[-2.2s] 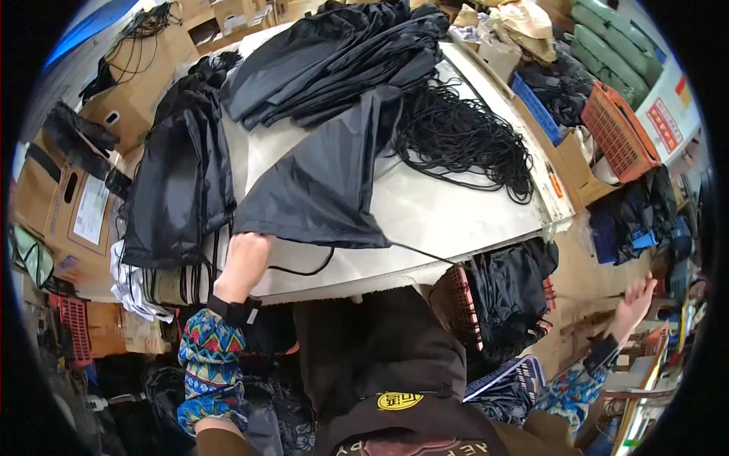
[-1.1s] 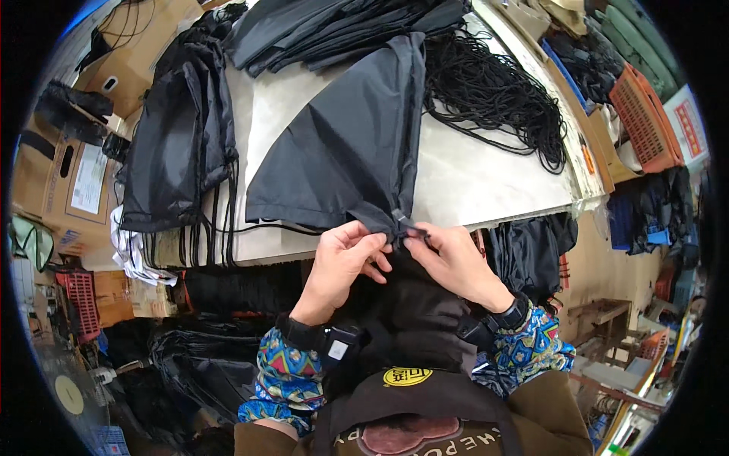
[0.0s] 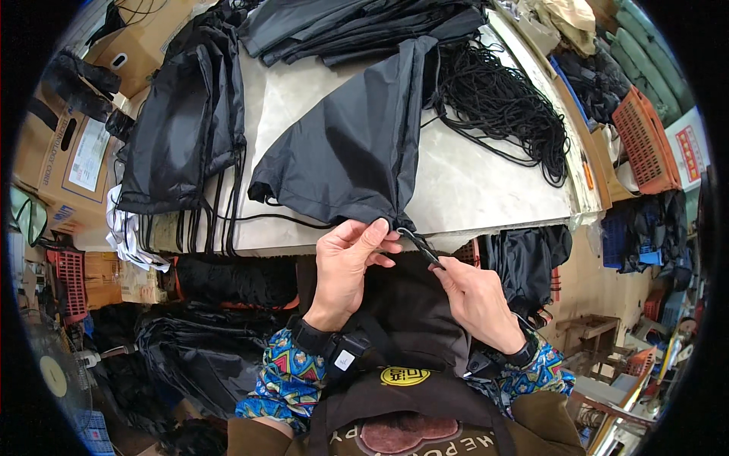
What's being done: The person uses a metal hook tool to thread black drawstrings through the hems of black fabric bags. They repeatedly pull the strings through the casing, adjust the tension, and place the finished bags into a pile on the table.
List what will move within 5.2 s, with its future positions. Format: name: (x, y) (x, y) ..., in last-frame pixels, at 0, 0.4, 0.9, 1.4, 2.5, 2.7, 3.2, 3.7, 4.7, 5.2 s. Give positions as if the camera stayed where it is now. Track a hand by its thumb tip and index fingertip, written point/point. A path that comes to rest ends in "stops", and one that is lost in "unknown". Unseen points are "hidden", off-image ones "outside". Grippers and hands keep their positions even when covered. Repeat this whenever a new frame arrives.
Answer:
black fabric bag: (355, 148) (362, 152) (370, 146) (422, 144) (466, 117) (421, 115) (434, 133) (450, 145) (429, 136) (341, 116)
metal hook tool: (435, 261) (417, 255) (431, 249) (374, 214) (681, 226) (585, 203) (566, 200) (590, 165) (508, 222) hidden
black drawstring: (424, 247) (411, 254) (424, 256) (258, 166) (594, 196) (532, 182) (526, 209) (321, 154) (301, 225) (250, 209)
left hand: (382, 224)/(388, 228) (404, 238)/(406, 243) (405, 228)/(410, 240) (436, 259)/(428, 277) (373, 162)/(398, 156) (378, 175)/(410, 176) (423, 243)/(424, 240) (355, 223)/(350, 222) (274, 220)/(263, 228) (342, 222)/(361, 193)
right hand: (443, 275)/(441, 263) (423, 269)/(422, 255) (457, 266)/(455, 256) (449, 265)/(446, 266) unknown

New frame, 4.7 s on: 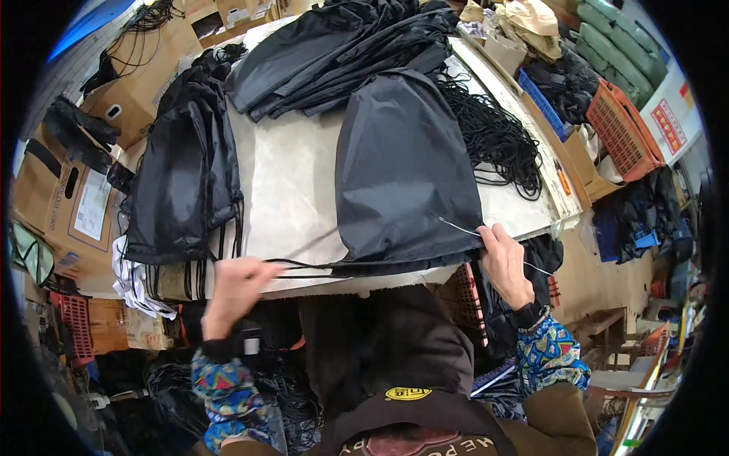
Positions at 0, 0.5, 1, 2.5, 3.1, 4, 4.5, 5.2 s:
black fabric bag: (404, 177) (326, 167) (346, 214) stops
metal hook tool: (490, 242) hidden hidden hidden hidden (522, 263) (433, 306) (612, 251)
black drawstring: (302, 269) (262, 259) (262, 259) hidden hidden hidden hidden hidden
black drawstring: hidden hidden (439, 209) (445, 247) (453, 250) (414, 286) (411, 244) (452, 310)
left hand: (275, 266)/(265, 274) (336, 263)/(351, 235) (469, 277)/(474, 239) (492, 336)/(490, 340) (493, 347)/(501, 336) (404, 250)/(425, 249) (436, 287)/(449, 281) (107, 383)/(111, 388)
right hand: (491, 245)/(484, 231) (429, 214)/(433, 193) (483, 269)/(484, 267) (530, 211)/(519, 199) (489, 398)/(469, 398) (469, 261)/(451, 266) (451, 307)/(445, 309) (648, 202)/(639, 200)

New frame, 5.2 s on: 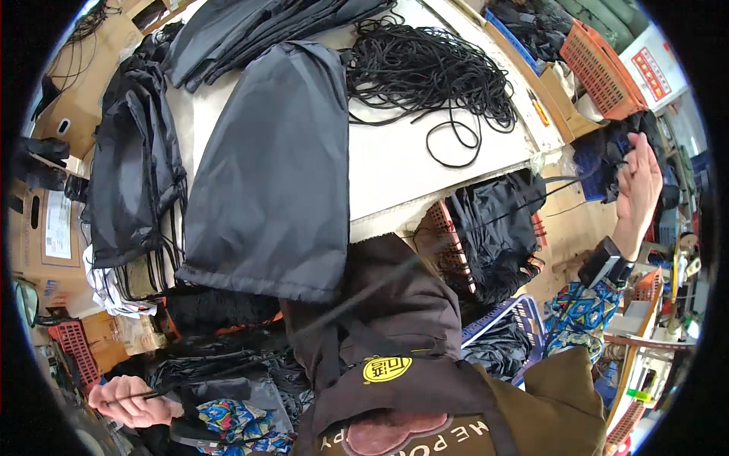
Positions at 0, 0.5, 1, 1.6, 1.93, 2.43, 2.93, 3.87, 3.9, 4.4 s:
black fabric bag: (277, 171) (277, 171) (277, 171) (277, 171) (277, 171) (277, 171) (277, 171) (295, 159) (294, 161) (294, 141)
metal hook tool: (604, 188) (566, 190) (525, 192) (395, 250) (349, 250) (363, 257) (367, 274) (565, 227) (558, 230) (369, 214)
black drawstring: (382, 283) (355, 279) (343, 277) (363, 268) (351, 267) (321, 257) (335, 266) (570, 220) (562, 224) (364, 209)
left hand: (99, 401)/(102, 405) (377, 296)/(369, 244) (136, 344)/(145, 354) (345, 279)/(350, 268) (346, 275)/(352, 260) (318, 264)/(329, 258) (330, 277)/(335, 255) (350, 245)/(311, 214) (338, 240)/(297, 211) (251, 164)/(235, 155)
right hand: (641, 136)/(630, 133) (494, 239)/(480, 247) (538, 178)/(533, 197) (393, 287)/(377, 267) (358, 279)/(347, 279) (388, 266)/(378, 273) (390, 278)/(384, 291) (562, 248)/(548, 260) (557, 245)/(545, 256) (388, 215)/(387, 232)

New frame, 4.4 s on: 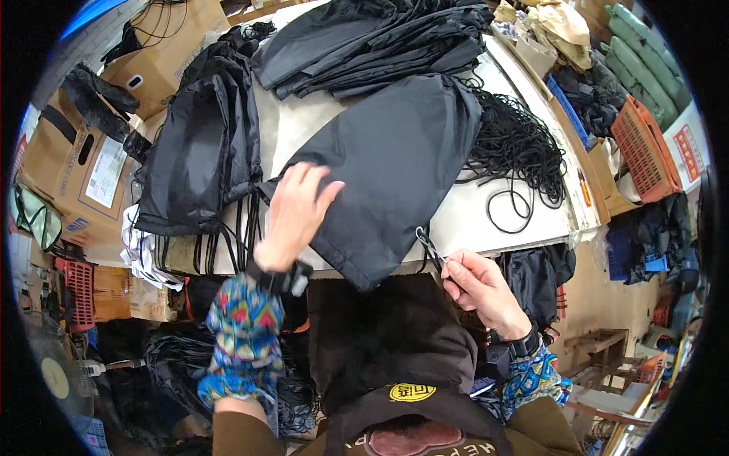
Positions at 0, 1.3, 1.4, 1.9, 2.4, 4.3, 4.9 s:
black fabric bag: (382, 177) (398, 172) (399, 172) (402, 171) (401, 169) (421, 171) (453, 183)
metal hook tool: (436, 258) (421, 245) (419, 248) (425, 241) (450, 291) (466, 281) (468, 291)
black drawstring: (433, 253) (426, 258) (425, 258) (432, 253) (429, 274) (472, 287) (334, 177)
left hand: (339, 186)/(324, 173) (390, 256)/(392, 259) (397, 261)/(396, 264) (398, 256)/(406, 262) (398, 249)/(401, 258) (336, 204)/(352, 216) (382, 230)/(391, 242)
right hand: (453, 263)/(447, 276) (405, 281)/(421, 250) (407, 280)/(422, 251) (427, 267)/(430, 244) (453, 303)/(446, 285) (484, 291)/(478, 292) (490, 306)/(491, 299)

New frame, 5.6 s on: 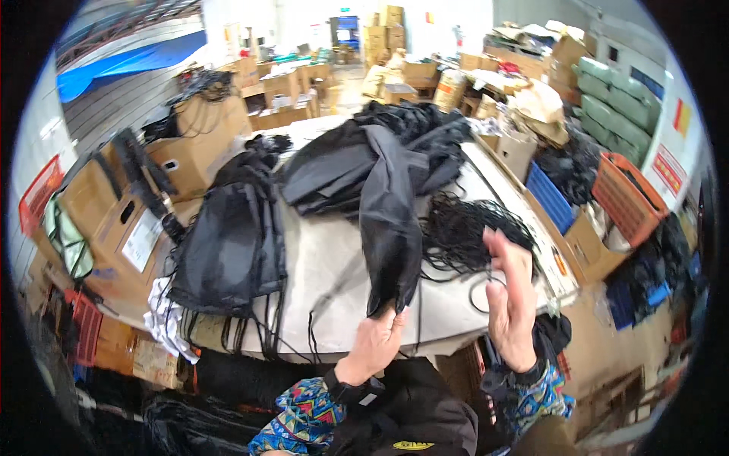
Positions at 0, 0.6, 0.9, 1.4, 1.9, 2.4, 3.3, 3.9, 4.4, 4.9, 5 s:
black fabric bag: (391, 222) (396, 255) (390, 264) (381, 265) (381, 264) (364, 256) (396, 270) (481, 267) (460, 264) (369, 248) (379, 239)
metal hook tool: hidden hidden (457, 337) (425, 333) (472, 374) (439, 349) (432, 359) (529, 244) hidden hidden hidden
black drawstring: (426, 329) (475, 359) (363, 356) (344, 351) (336, 350) (397, 347) (314, 322) (527, 247) (527, 305) (347, 338) (348, 336)
left hand: (403, 315)/(403, 307) (320, 317)/(326, 305) (348, 418)/(350, 419) (393, 348)/(397, 352) (390, 339)/(390, 345) (367, 321)/(370, 336) (397, 328)/(403, 335) (436, 349)/(430, 350) (372, 313)/(384, 314) (292, 309)/(298, 302) (326, 303)/(336, 298)
right hand: (484, 286)/(492, 248) (642, 315)/(642, 311) (460, 340)/(454, 350) (426, 339)/(418, 344) (424, 368)/(428, 365) (449, 359)/(447, 349) (443, 367)/(443, 366) (543, 260)/(534, 251) (664, 280)/(666, 264) (682, 280)/(687, 268) (658, 275)/(659, 262)

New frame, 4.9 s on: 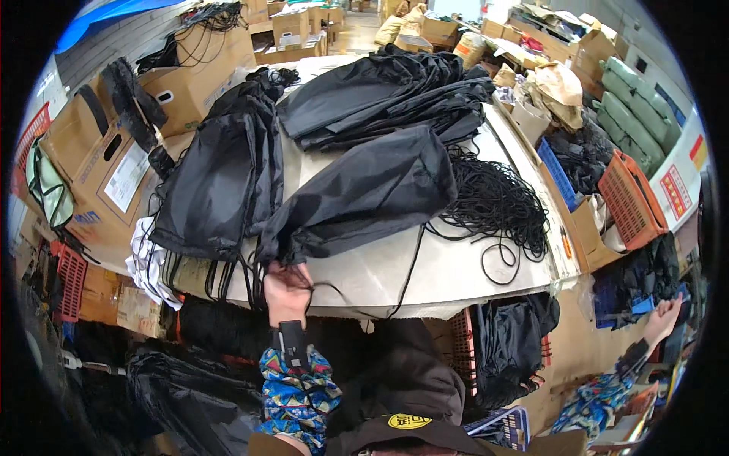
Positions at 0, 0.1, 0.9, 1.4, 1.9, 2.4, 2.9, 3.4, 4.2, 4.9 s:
black fabric bag: (364, 194) (378, 185) (432, 219) (397, 208) (182, 201) (202, 193) (204, 176) (191, 178) stops
metal hook tool: hidden hidden (470, 293) (454, 310) (449, 310) (470, 315) hidden hidden (430, 285) hidden
black drawstring: (336, 293) (337, 292) (344, 280) hidden hidden hidden hidden hidden hidden hidden
black drawstring: (412, 268) (412, 268) (412, 268) (412, 268) (412, 268) (412, 268) (412, 268) (412, 268) (433, 245) (405, 278)
left hand: (275, 257)/(282, 249) (313, 252)/(324, 247) (357, 267)/(358, 272) (327, 212)/(321, 215) (198, 219)/(185, 204) (224, 196)/(214, 187) (268, 153)/(258, 131) (235, 141)/(230, 133) (425, 284)/(425, 281) (253, 299)/(263, 291)
right hand: (670, 294)/(675, 284) (650, 280)/(653, 268) (476, 304)/(475, 292) (460, 318)/(461, 300) (453, 313)/(450, 301) (472, 320)/(470, 311) (475, 297)/(474, 284) (474, 308)/(474, 292) (434, 296)/(425, 270) (541, 248)/(539, 246)

